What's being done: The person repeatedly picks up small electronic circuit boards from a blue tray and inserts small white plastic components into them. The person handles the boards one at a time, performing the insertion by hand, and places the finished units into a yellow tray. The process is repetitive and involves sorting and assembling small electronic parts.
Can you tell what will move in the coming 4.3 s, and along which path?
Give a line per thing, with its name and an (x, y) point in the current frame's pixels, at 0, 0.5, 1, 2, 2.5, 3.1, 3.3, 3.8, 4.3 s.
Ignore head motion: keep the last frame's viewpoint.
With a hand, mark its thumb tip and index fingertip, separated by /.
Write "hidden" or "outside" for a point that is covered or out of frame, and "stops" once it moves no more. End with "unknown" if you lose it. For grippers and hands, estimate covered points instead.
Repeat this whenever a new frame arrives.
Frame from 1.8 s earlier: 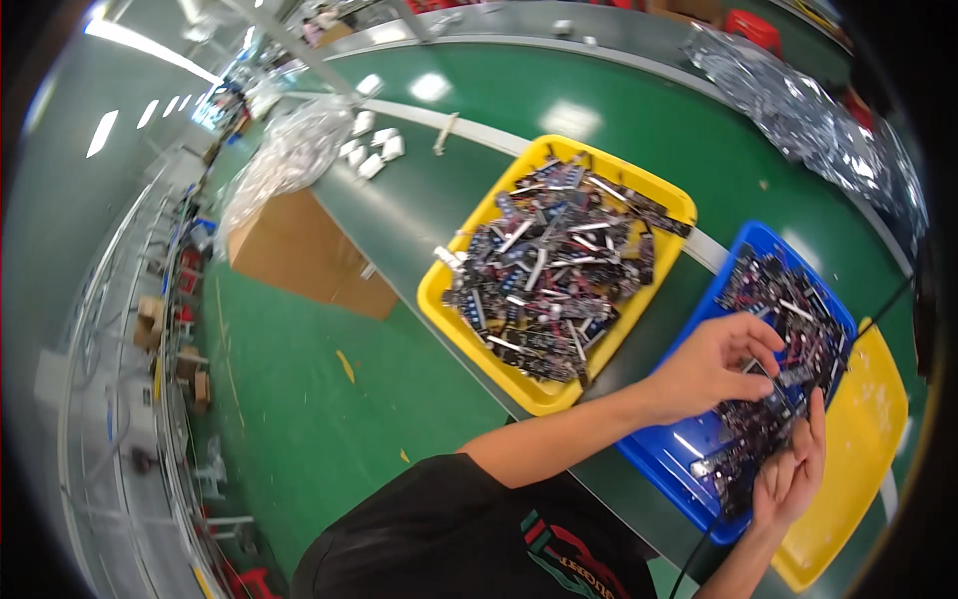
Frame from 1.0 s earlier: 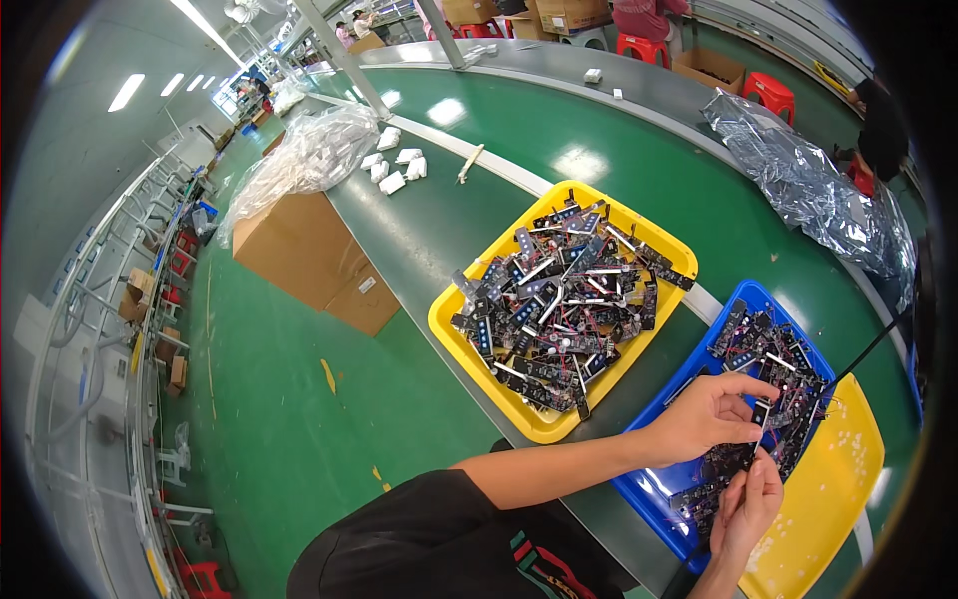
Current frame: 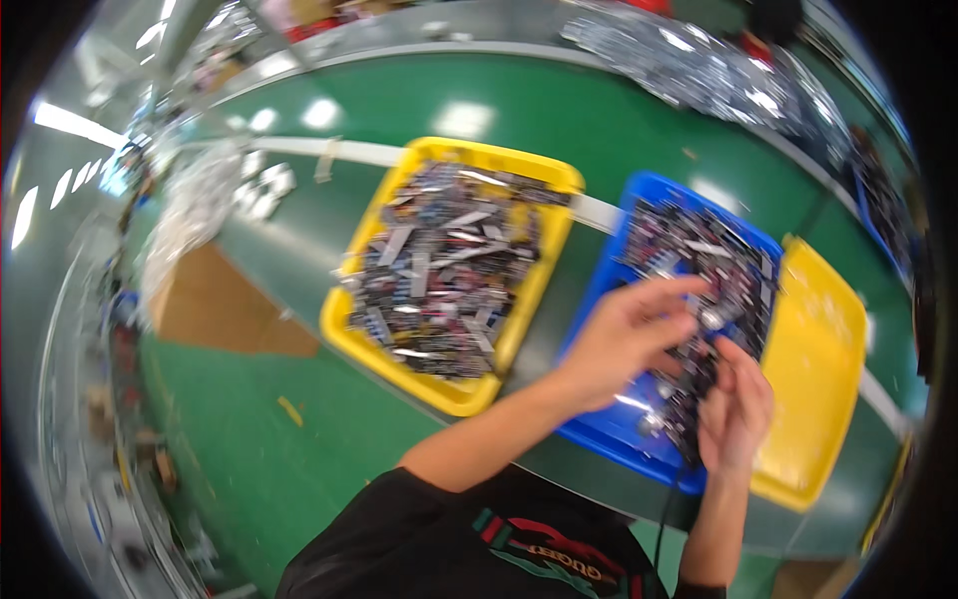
black circuit board with wires: (704, 322) (678, 350) (671, 353) (673, 332) (642, 338) (656, 342) (664, 358) (668, 378) (666, 386)
small white plastic cap: hidden (719, 360) (778, 365) (710, 375) (696, 373) (699, 381) (693, 391) (682, 416) (684, 422)
left hand: (689, 323)/(696, 285) (676, 332)/(686, 290) (675, 342)/(683, 299) (681, 353)/(679, 282) (679, 348)/(672, 330) (681, 369)/(668, 334) (682, 383)/(674, 343) (679, 411)/(680, 368) (679, 423)/(684, 382)
right hand: (745, 366)/(720, 341) (733, 369)/(722, 351) (780, 376)/(778, 354) (716, 385)/(708, 370) (703, 383)/(695, 366) (705, 386)/(702, 373) (698, 396)/(698, 381) (684, 419)/(689, 405) (690, 425)/(692, 404)

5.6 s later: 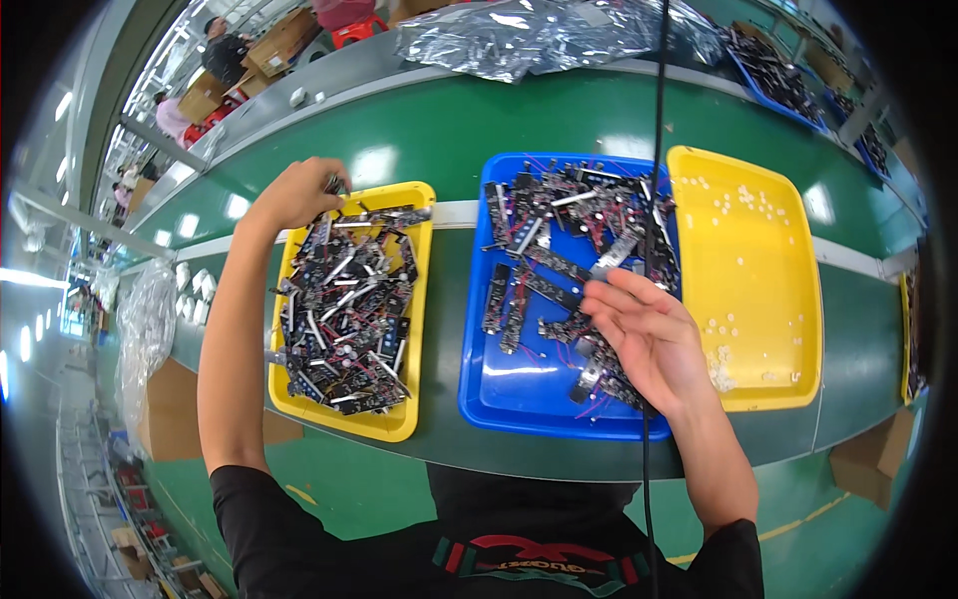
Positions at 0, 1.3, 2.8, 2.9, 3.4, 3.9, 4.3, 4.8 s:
black circuit board with wires: (611, 374) (632, 380) (561, 316) (559, 323) (561, 309) (562, 322) (562, 326) (406, 318)
small white plastic cap: hidden hidden (612, 305) (611, 308) (607, 314) (605, 312) (606, 323) hidden
left hand: (342, 201)/(337, 188) (593, 381)/(594, 357) (553, 289)/(574, 253) (562, 295)/(572, 257) (584, 318)/(569, 278) (578, 322)/(570, 286) (586, 336)/(567, 290) (465, 321)/(421, 269)
right hand: (632, 316)/(609, 274) (673, 270)/(643, 253) (626, 304)/(610, 294) (624, 309)/(609, 296) (617, 321)/(610, 298) (613, 320)/(606, 293) (610, 330)/(605, 308) (657, 323)/(624, 311)

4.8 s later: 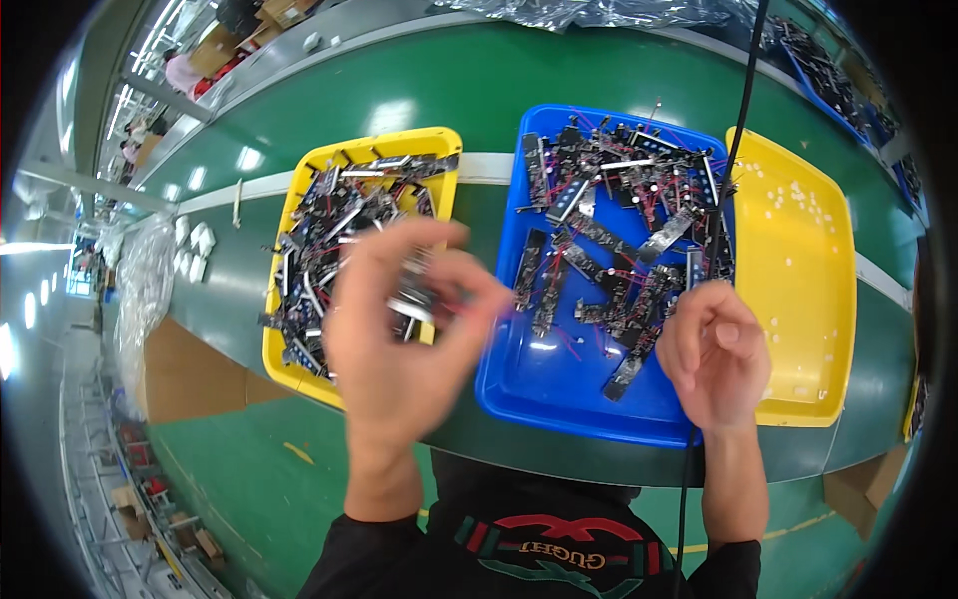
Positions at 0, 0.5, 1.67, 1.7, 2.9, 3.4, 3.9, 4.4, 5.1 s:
black circuit board with wires: (419, 297) (322, 153) hidden hidden hidden hidden hidden hidden hidden
black circuit board with wires: (629, 367) (629, 367) (616, 321) (609, 312) (548, 302) (563, 317) (569, 315) (566, 318) (555, 306)
small white plastic cap: hidden hidden (728, 292) (726, 290) (680, 294) (670, 311) (647, 324) (635, 337) (629, 293)
left hand: (493, 301)/(442, 232) (350, 162)/(329, 143) (641, 281)/(649, 264) (636, 275)/(647, 258) (599, 277)/(585, 218) (610, 294)/(605, 230) (621, 331)/(599, 235) (632, 347)/(584, 252) (612, 300)/(579, 265)
right hand: (719, 324)/(683, 305) (717, 275)/(679, 241) (739, 291)/(719, 225) (734, 295)/(715, 225) (681, 305)/(666, 270) (677, 320)/(668, 288) (658, 335)/(650, 304) (646, 347)/(635, 328) (636, 348)/(650, 312)

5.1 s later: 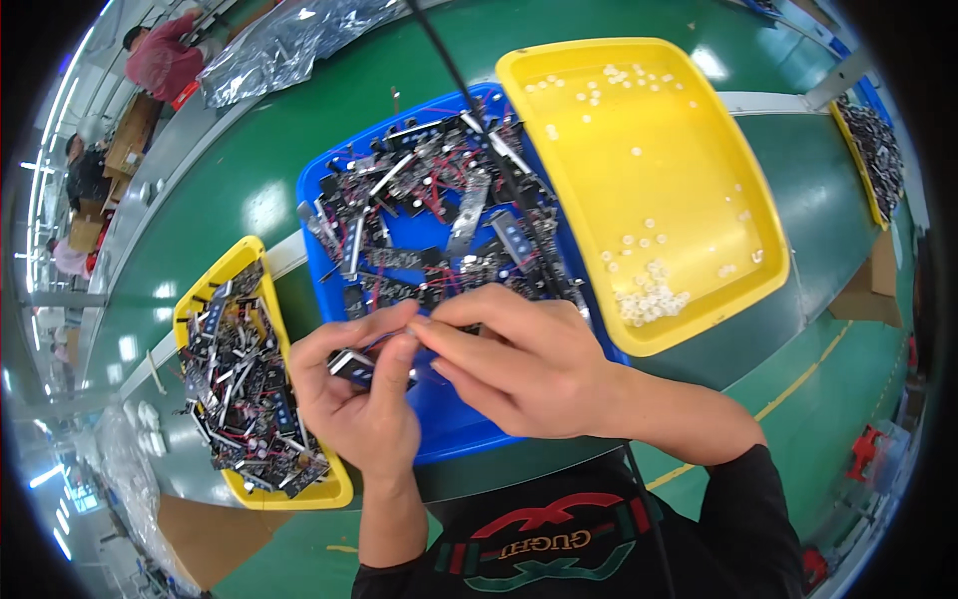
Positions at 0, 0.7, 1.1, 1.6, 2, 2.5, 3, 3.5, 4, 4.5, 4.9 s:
black circuit board with wires: (359, 367) (171, 459) (136, 361) hidden hidden hidden hidden hidden hidden hidden hidden
black circuit board with wires: hidden (393, 336) (393, 336) (393, 336) (393, 336) (393, 336) (399, 346) (408, 339) (458, 365) (458, 311) (464, 344)
handful of white plastic caps: (650, 299) hidden hidden hidden hidden (716, 217) (710, 236) (723, 224) (727, 244) (701, 256) (704, 232)
left hand: (411, 331)/(351, 324) (177, 442)/(160, 423) (152, 344)/(144, 320) (199, 288)/(208, 290) (191, 310)/(183, 286) (430, 364)/(401, 317) (429, 332)/(421, 318) (374, 334)/(390, 336) (413, 308)/(453, 299) (461, 329)/(454, 286) (484, 346)/(458, 306)
right hand: (459, 361)/(443, 326) (624, 345)/(633, 274) (630, 334)/(648, 307) (620, 332)/(649, 318) (622, 308)/(642, 313) (706, 162)/(716, 204) (708, 184)/(682, 178) (705, 191)/(708, 197) (713, 207)/(684, 187) (700, 191)/(679, 180) (691, 186)/(676, 177)

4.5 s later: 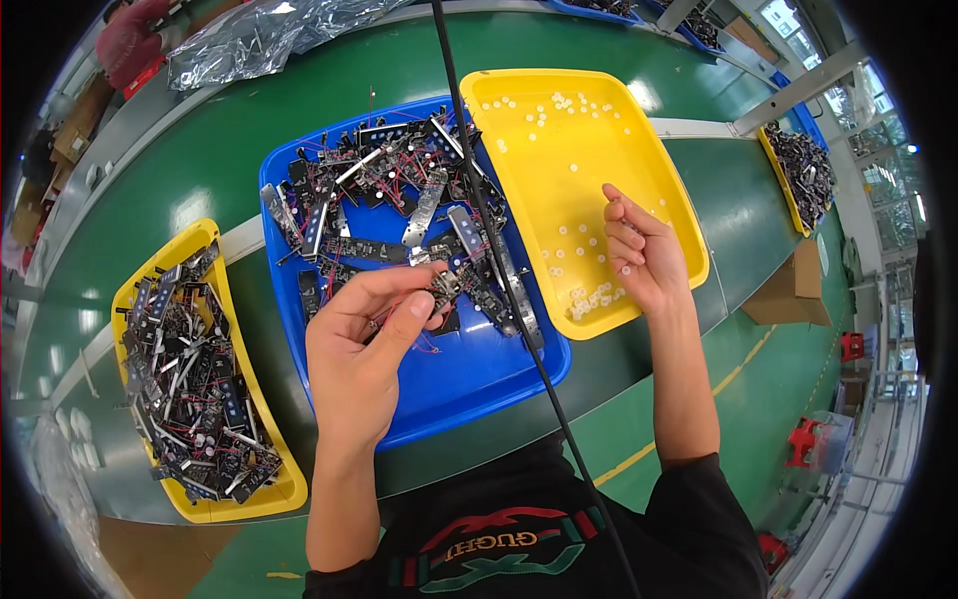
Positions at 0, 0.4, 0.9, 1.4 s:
black circuit board with wires: (419, 292) (424, 324) (437, 341) (404, 321)
handful of white plastic caps: (632, 252) (633, 231) (648, 232) hidden
left hand: (430, 301)/(423, 264) (449, 319)/(426, 283) (454, 342)/(425, 301) (406, 303)/(434, 280)
right hand: (631, 199)/(612, 190) (624, 194)/(610, 187) (644, 188)/(631, 178) (610, 215)/(590, 205)

